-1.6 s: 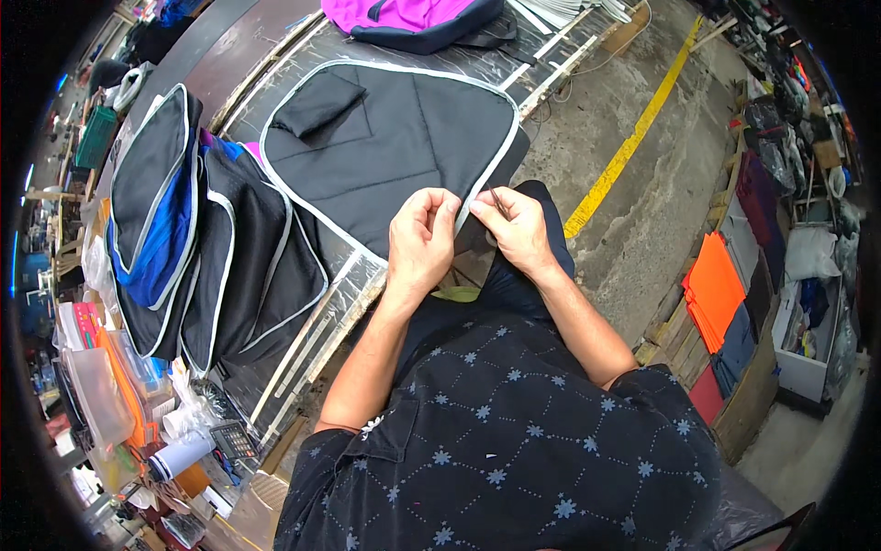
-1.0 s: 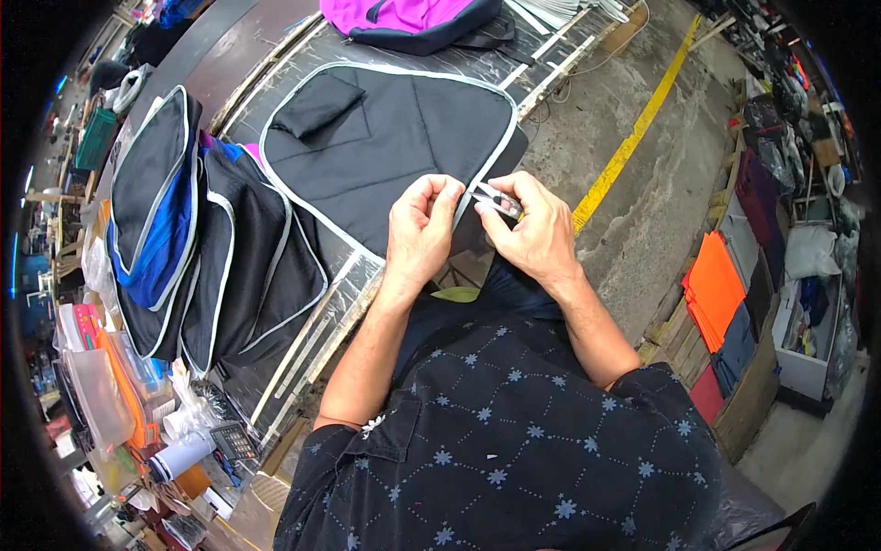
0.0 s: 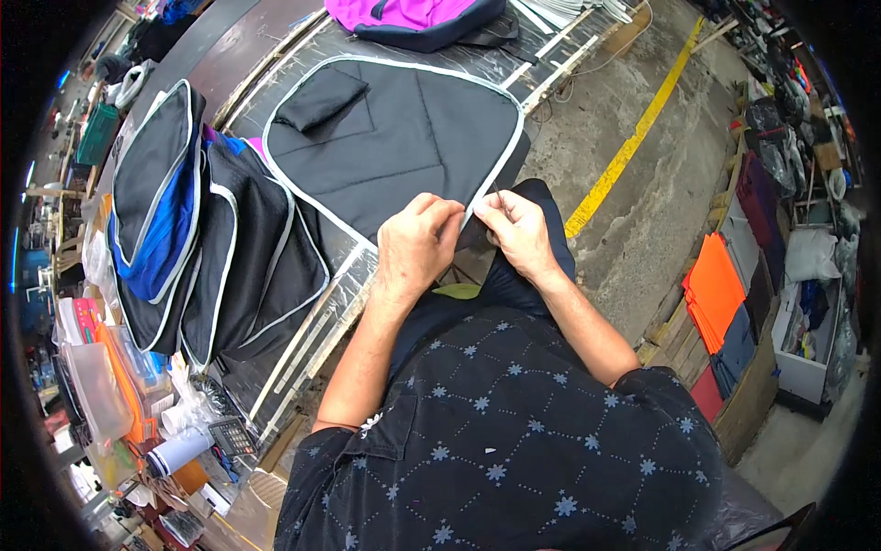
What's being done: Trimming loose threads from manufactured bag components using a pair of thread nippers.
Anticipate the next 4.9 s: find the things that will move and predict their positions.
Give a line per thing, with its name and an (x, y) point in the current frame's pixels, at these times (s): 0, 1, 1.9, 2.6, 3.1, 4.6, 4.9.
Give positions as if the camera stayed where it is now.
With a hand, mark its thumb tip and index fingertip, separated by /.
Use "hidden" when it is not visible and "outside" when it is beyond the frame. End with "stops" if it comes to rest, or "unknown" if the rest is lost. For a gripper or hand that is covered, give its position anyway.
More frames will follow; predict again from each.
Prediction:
thread nippers: (501, 207) (498, 212) (507, 185) (515, 190) (514, 190) (533, 189) (541, 107)
left hand: (456, 215)/(456, 204) (439, 196)/(442, 201) (463, 192)/(467, 180) (325, 183)/(345, 195) (468, 199)/(464, 189) (409, 276)/(404, 291) (359, 212)/(353, 203)
right hand: (475, 207)/(477, 213) (475, 209)/(488, 196) (486, 182)/(485, 192) (491, 187)/(491, 194) (491, 187)/(493, 195) (503, 184)/(509, 189) (517, 97)/(527, 110)

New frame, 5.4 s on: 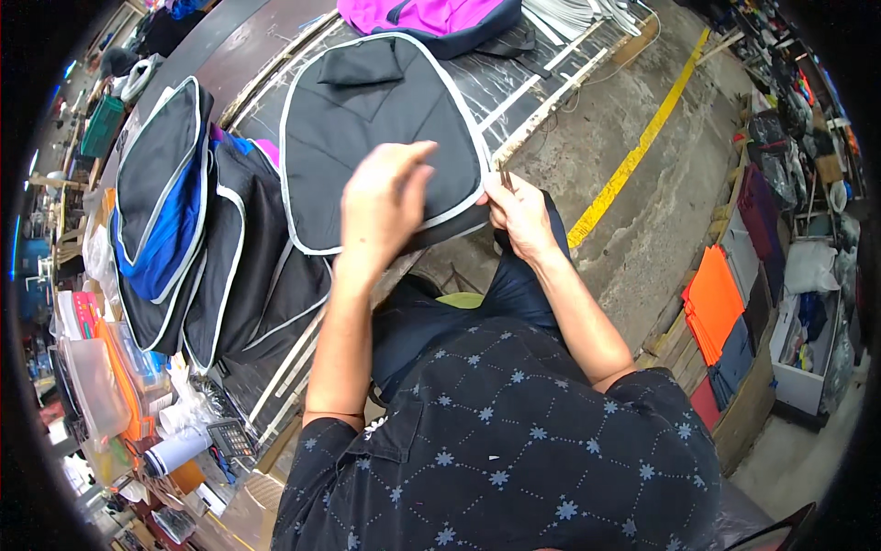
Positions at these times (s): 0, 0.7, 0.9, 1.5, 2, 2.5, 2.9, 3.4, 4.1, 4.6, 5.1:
thread nippers: (505, 180) (512, 197) (512, 198) (510, 199) (499, 165) (500, 175) (501, 179) (489, 184) (509, 205) stops
left hand: (417, 166)/(422, 144) (451, 185)/(456, 195) (431, 200)/(426, 219) (470, 229)/(480, 194) (471, 213)/(460, 170) (465, 178)/(460, 176) (452, 173)/(450, 176) (459, 181)/(459, 183) (317, 226)/(286, 199) (491, 224)/(439, 178) (472, 185)/(468, 172)
right hand: (486, 180)/(481, 197) (486, 188)/(481, 195) (488, 191)/(483, 198) (488, 193)/(484, 195) (480, 163)/(471, 166) (479, 175)/(473, 179) (484, 182)/(490, 171) (484, 189)/(489, 174) (482, 206)/(491, 208) (497, 193)/(490, 199) (492, 203)/(486, 208)

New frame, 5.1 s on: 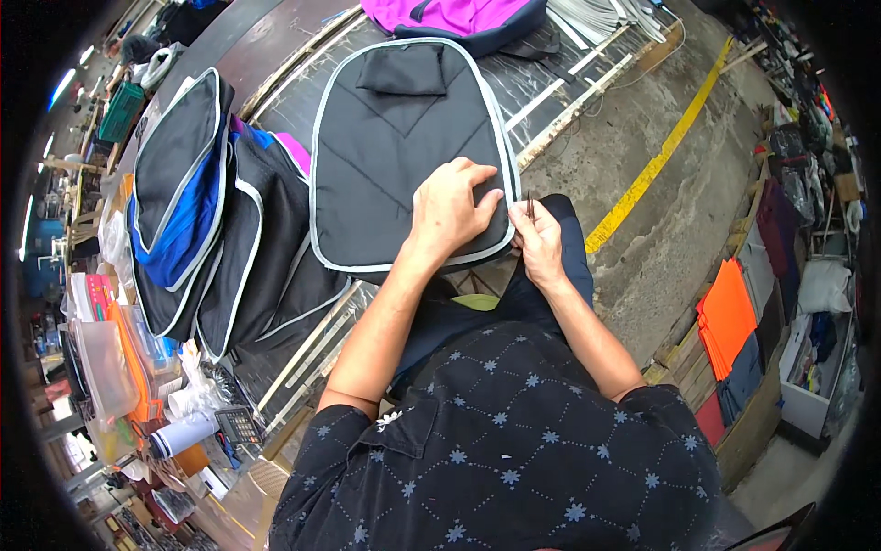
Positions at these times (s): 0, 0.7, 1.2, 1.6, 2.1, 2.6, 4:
thread nippers: (530, 209) (530, 192) (533, 195) (530, 203) (516, 196) (537, 207) hidden
left hand: (494, 188)/(491, 174) (498, 198)/(491, 182) (502, 192)/(494, 183) (490, 181)/(485, 182) (496, 184)/(492, 187) (341, 260)/(332, 235) (420, 283)/(417, 229)
right hand: (513, 207)/(507, 211) (510, 194)/(503, 189) (513, 196)/(506, 191) (514, 196)/(520, 182) (512, 199)/(518, 190) (516, 204)/(528, 202) (546, 195)/(545, 207)

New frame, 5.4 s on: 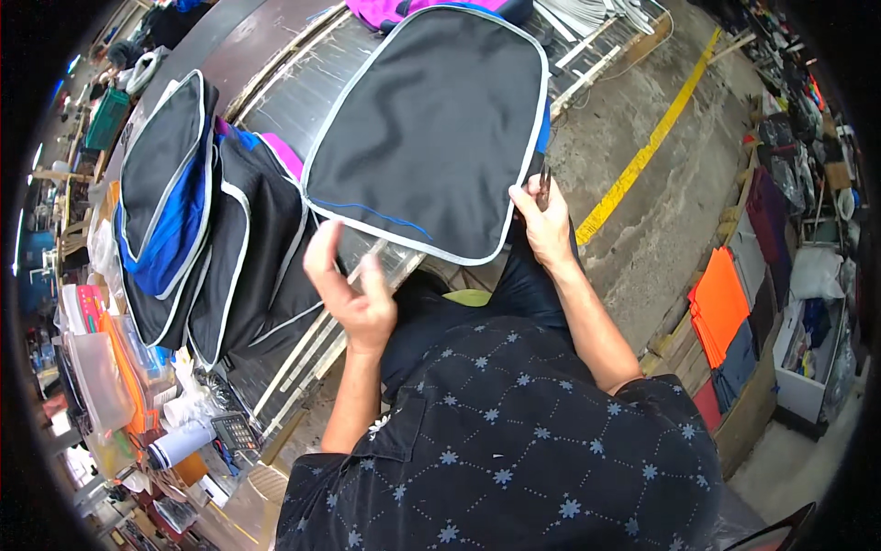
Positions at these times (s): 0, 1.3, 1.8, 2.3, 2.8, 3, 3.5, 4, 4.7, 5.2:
black bag with grey binding: (427, 134) (426, 135) (430, 136) (454, 137) (413, 116) (415, 116) (420, 117) (429, 116) stops
thread nippers: (544, 186) (524, 196) (521, 203) (584, 193) (552, 206) (539, 212) (535, 202) (547, 195) (549, 203) (539, 222)
left hand: (369, 251)/(331, 219) (339, 219)/(326, 216) (268, 139)/(244, 113) (350, 137)/(362, 143) (416, 179)/(418, 181) (424, 181)/(423, 181) (450, 187)/(443, 179) (473, 184)/(475, 172) (486, 191)/(485, 186) (485, 194)/(486, 188)
right hand: (508, 188)/(525, 192) (486, 193)/(521, 196) (488, 208)/(515, 209) (562, 174)/(579, 185) (521, 122)/(560, 153) (505, 201)/(518, 224) (502, 195)/(520, 212) (518, 183)/(534, 208) (522, 197)/(522, 207) (526, 223)/(541, 201)

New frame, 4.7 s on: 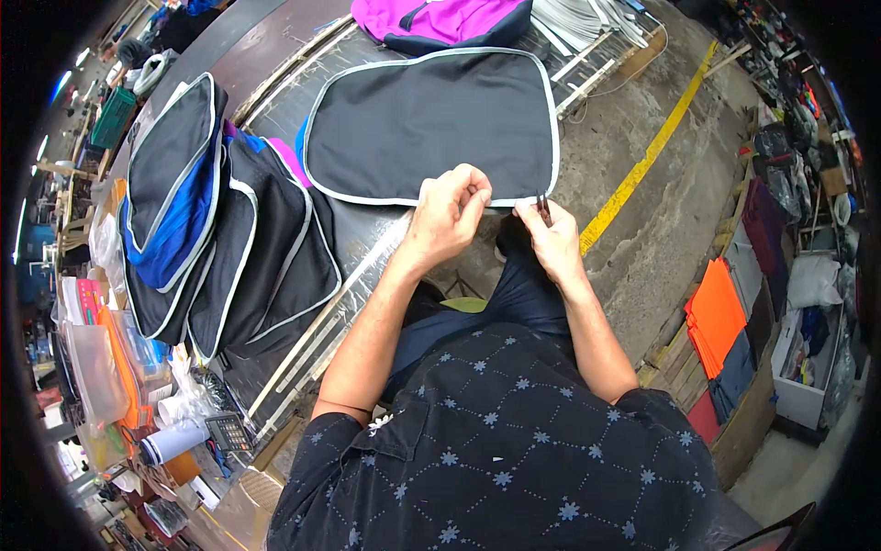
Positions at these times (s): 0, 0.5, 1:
thread nippers: (544, 209) (534, 226) (518, 217)
right hand: (518, 203)/(518, 214) (521, 227)/(535, 206) (506, 217)/(519, 202)

